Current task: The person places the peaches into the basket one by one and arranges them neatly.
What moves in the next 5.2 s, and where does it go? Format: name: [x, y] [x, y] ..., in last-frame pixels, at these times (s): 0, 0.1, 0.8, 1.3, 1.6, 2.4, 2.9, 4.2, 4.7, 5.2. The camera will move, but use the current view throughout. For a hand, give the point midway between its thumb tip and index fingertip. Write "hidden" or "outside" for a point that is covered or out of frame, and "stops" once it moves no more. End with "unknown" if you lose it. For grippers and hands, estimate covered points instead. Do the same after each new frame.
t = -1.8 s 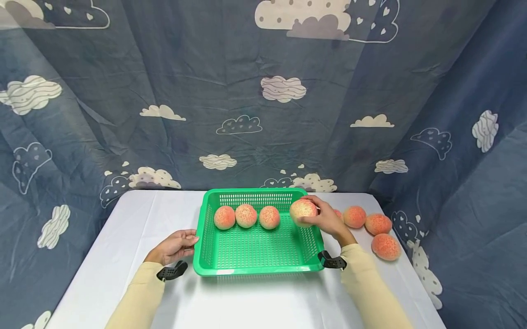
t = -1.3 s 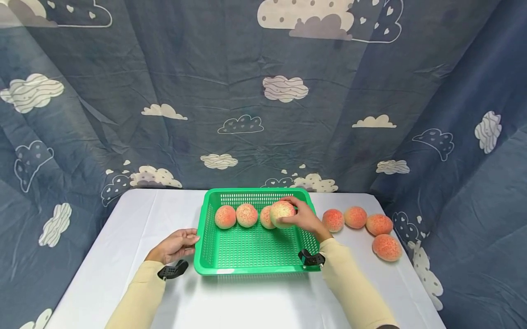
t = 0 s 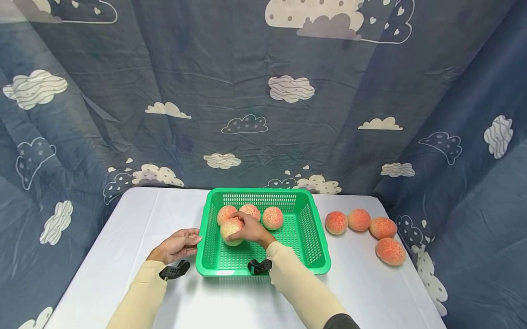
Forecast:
yellow-pink peach: [233, 231] [231, 233] [225, 239] [225, 243] stops
right hand: [236, 228] [234, 229] [228, 235] [229, 235] [231, 232] [266, 220] [296, 213] [342, 212] [339, 215] [335, 219]

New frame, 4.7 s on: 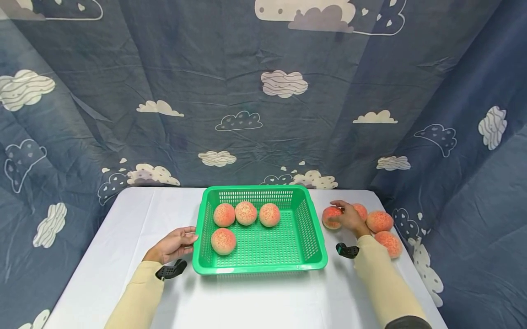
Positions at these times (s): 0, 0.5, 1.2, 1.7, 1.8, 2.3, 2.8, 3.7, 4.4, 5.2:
reddish peach: [332, 218] [331, 217] [330, 217] [333, 210] [334, 209] [333, 207] [318, 207] [275, 218] [254, 228] [247, 237]
right hand: [336, 210] [332, 214] [331, 213] [337, 204] [337, 203] [336, 201] [321, 201] [278, 214] [257, 226] [249, 234]

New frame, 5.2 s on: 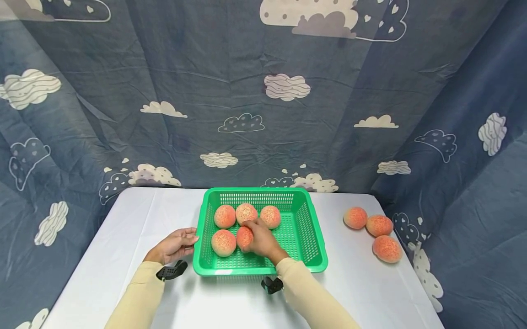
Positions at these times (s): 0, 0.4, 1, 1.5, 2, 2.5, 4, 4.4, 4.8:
right hand: [250, 236] [251, 235] [254, 232] [274, 224] [302, 218] [331, 215] [391, 241] stops

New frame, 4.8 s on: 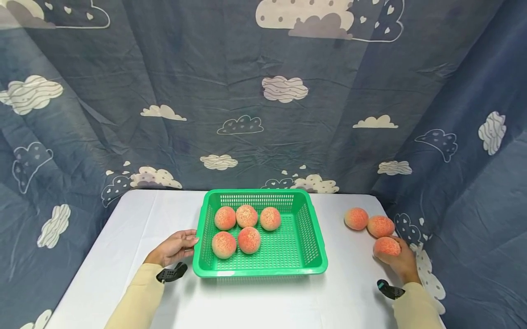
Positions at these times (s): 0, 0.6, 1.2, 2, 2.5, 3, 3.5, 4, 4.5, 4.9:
oblong orange-pink peach: [388, 249] [386, 251] [376, 239] [336, 224] [312, 224] [295, 228] [280, 230] [274, 234] [273, 238] [273, 239]
right hand: [389, 244] [390, 244] [379, 231] [338, 218] [314, 219] [297, 224] [282, 226] [276, 231] [276, 235] [276, 237]

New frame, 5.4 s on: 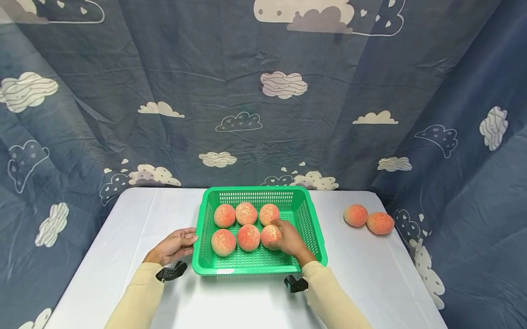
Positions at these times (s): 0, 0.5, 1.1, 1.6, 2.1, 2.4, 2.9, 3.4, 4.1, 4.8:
yellow-pink peach: [356, 215] [356, 215] [356, 215] [356, 215] [356, 215] [356, 215] [351, 216] [345, 218] stops
right hand: [276, 232] [282, 229] [316, 215] [349, 207] [361, 204] [361, 207] [355, 210] [347, 216] [348, 217] [347, 213]

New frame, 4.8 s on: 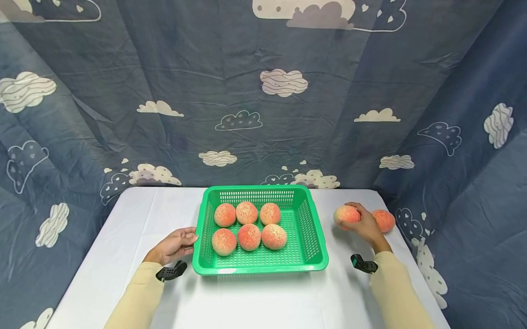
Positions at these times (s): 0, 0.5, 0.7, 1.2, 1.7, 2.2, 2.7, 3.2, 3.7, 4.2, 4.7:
yellow-pink peach: [347, 217] [342, 217] [338, 217] [317, 221] [297, 228] [273, 240] [263, 251] stops
right hand: [348, 212] [344, 210] [339, 211] [319, 217] [298, 224] [274, 238] [264, 247] [265, 250] [269, 250] [275, 248] [308, 230]

